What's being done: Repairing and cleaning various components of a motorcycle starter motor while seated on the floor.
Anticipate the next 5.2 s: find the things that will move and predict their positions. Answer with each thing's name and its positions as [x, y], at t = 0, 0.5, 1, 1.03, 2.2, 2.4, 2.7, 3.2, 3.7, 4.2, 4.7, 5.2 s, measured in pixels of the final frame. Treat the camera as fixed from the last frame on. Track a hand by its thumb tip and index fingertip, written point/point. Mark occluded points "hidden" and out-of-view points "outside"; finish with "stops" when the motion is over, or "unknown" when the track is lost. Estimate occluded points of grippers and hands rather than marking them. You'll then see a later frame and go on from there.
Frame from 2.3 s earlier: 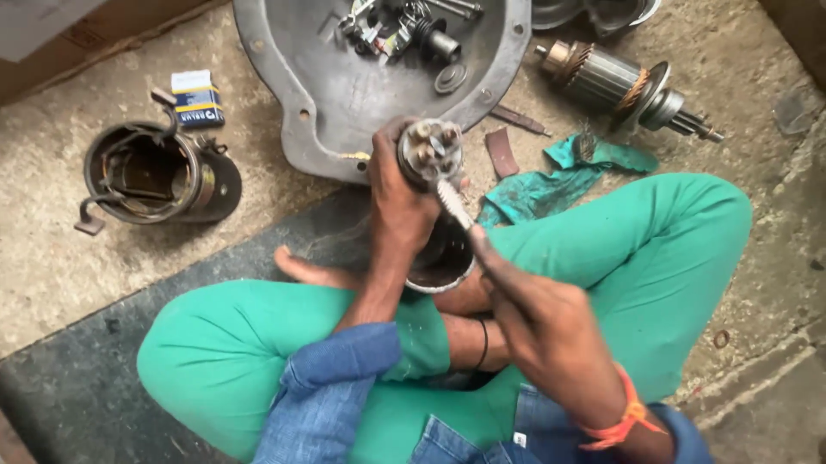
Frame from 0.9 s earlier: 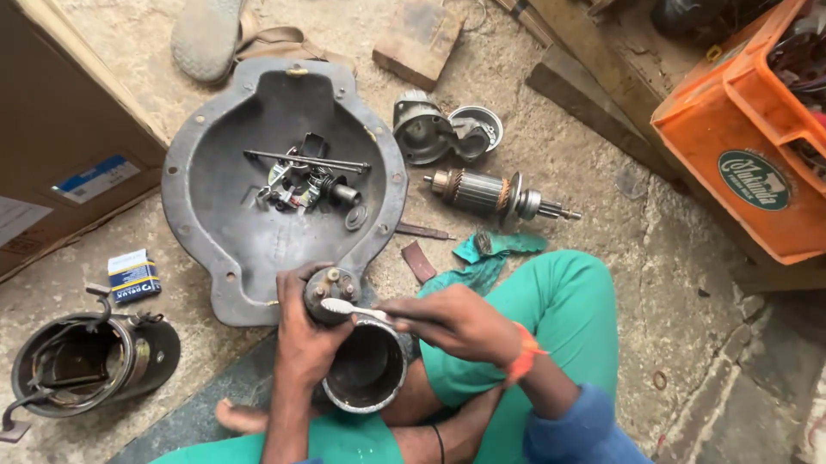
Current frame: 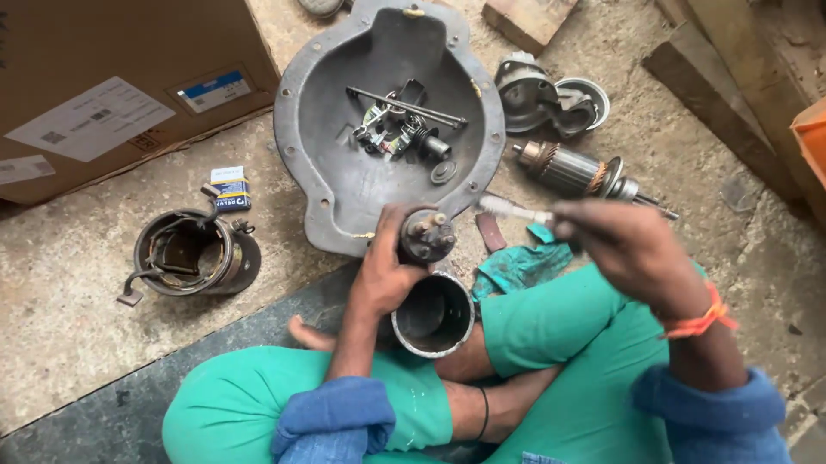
white toothbrush: [547, 218] [536, 152] [506, 140] [503, 141] [493, 190] [517, 193] [494, 193] [520, 120] [501, 208] [511, 221] [488, 228] [521, 228]
starter solenoid with copper terminals: [426, 236] [431, 243] [439, 248] [433, 246] [430, 237] [447, 241] [442, 239] [431, 244] [431, 236] [437, 232] [442, 232] [448, 225]
left hand: [427, 269]/[427, 208] [442, 270]/[428, 214] [440, 275]/[437, 215] [439, 275]/[436, 215] [438, 271]/[434, 210] [442, 273]/[439, 211] [443, 272]/[437, 211] [439, 272]/[430, 216] [443, 264]/[429, 211] [445, 258]/[428, 207] [453, 256]/[436, 205] [461, 256]/[443, 194]
right hand: [558, 232]/[550, 210] [568, 144]/[537, 152] [529, 128]/[513, 124] [536, 127]/[522, 122] [511, 182]/[504, 177] [512, 183]/[507, 179] [524, 169]/[494, 165] [528, 150]/[516, 133] [514, 220]/[501, 203] [531, 212]/[523, 199] [505, 228]/[506, 213] [534, 231]/[542, 222]

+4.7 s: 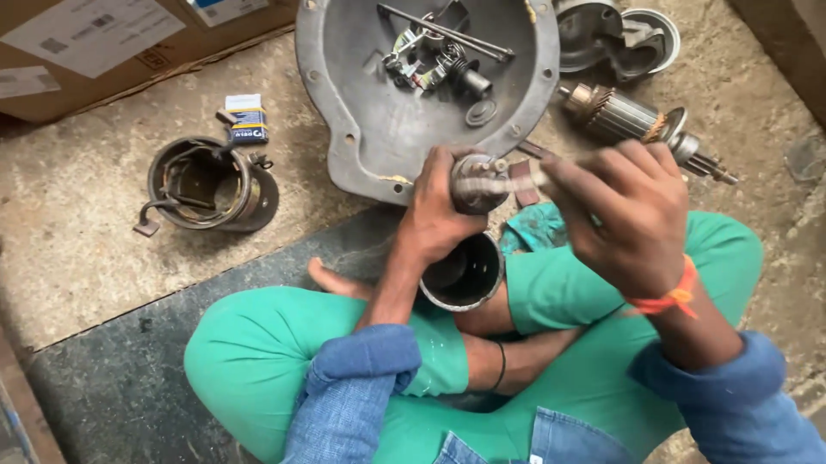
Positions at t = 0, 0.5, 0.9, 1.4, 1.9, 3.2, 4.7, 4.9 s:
white toothbrush: [537, 180] [572, 184] [591, 183] [566, 192] [561, 192] [555, 196] [572, 191] [587, 186]
starter solenoid with copper terminals: [478, 184] [484, 176] [425, 135] [422, 132] [393, 130] [400, 183] [392, 184] [392, 184]
black cylindrical starter motor housing: [212, 184] [212, 184] [212, 184] [212, 184] [212, 184] [212, 184] [213, 179] [170, 149]
left hand: [486, 211]/[473, 153] [496, 212]/[484, 139] [457, 179]/[417, 105] [459, 160]/[400, 101] [425, 142]/[378, 104] [418, 229]/[400, 129] [169, 145]/[174, 165] [32, 168]/[64, 169]
right hand: [557, 182]/[561, 163] [587, 188]/[599, 178] [599, 192]/[601, 185] [577, 198]/[573, 194] [570, 199]/[566, 193] [564, 204]/[561, 202] [581, 201]/[574, 197] [591, 204]/[585, 194]

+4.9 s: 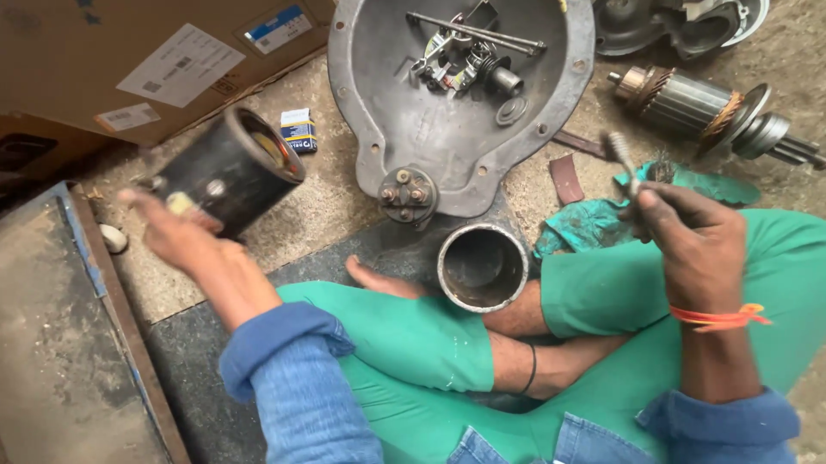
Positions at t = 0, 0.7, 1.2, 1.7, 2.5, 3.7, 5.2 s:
white toothbrush: [634, 183] [299, 217] [373, 251] [461, 292] [577, 243] [590, 330] [580, 381]
black cylindrical starter motor housing: [230, 173] [238, 197] [251, 192] [262, 220] [457, 290] [453, 279] [470, 294]
left hand: [126, 199]/[154, 196] [103, 194]/[161, 199] [116, 189]/[172, 198] [146, 226]/[177, 216] [366, 252]/[384, 258] [417, 234]/[421, 254] [440, 236]/[452, 239]
right hand: [638, 204]/[633, 192] [324, 257]/[322, 229] [319, 235]/[309, 210] [503, 344]/[489, 298] [564, 301]/[536, 259] [591, 382]/[607, 339] [620, 395]/[584, 398]

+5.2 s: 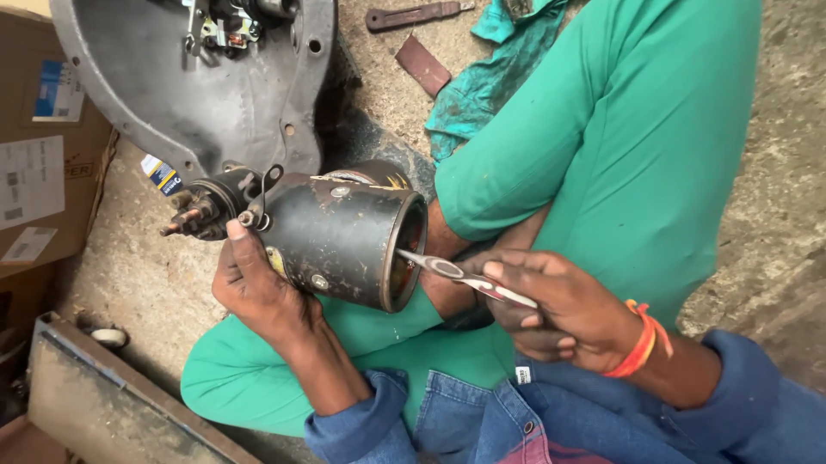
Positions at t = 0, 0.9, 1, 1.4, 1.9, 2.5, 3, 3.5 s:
white toothbrush: [454, 272] [427, 252] [431, 246] [425, 255] [439, 239] [450, 226] [415, 241] [488, 200]
black cylindrical starter motor housing: [341, 242] [330, 235] [327, 227] [328, 228] [333, 224] [343, 220] [334, 218] [342, 217]
left hand: [232, 227]/[264, 215] [223, 221]/[262, 242] [220, 217]/[261, 226] [220, 218]/[262, 206] [227, 216]/[266, 202] [231, 214]/[277, 202] [222, 215]/[275, 207] [231, 213]/[288, 217]
right hand: [495, 265]/[468, 284] [448, 239]/[436, 259] [463, 245]/[443, 256] [438, 249]/[422, 251] [457, 232]/[446, 234] [469, 216]/[451, 217] [407, 232]/[409, 248] [551, 183]/[527, 183]

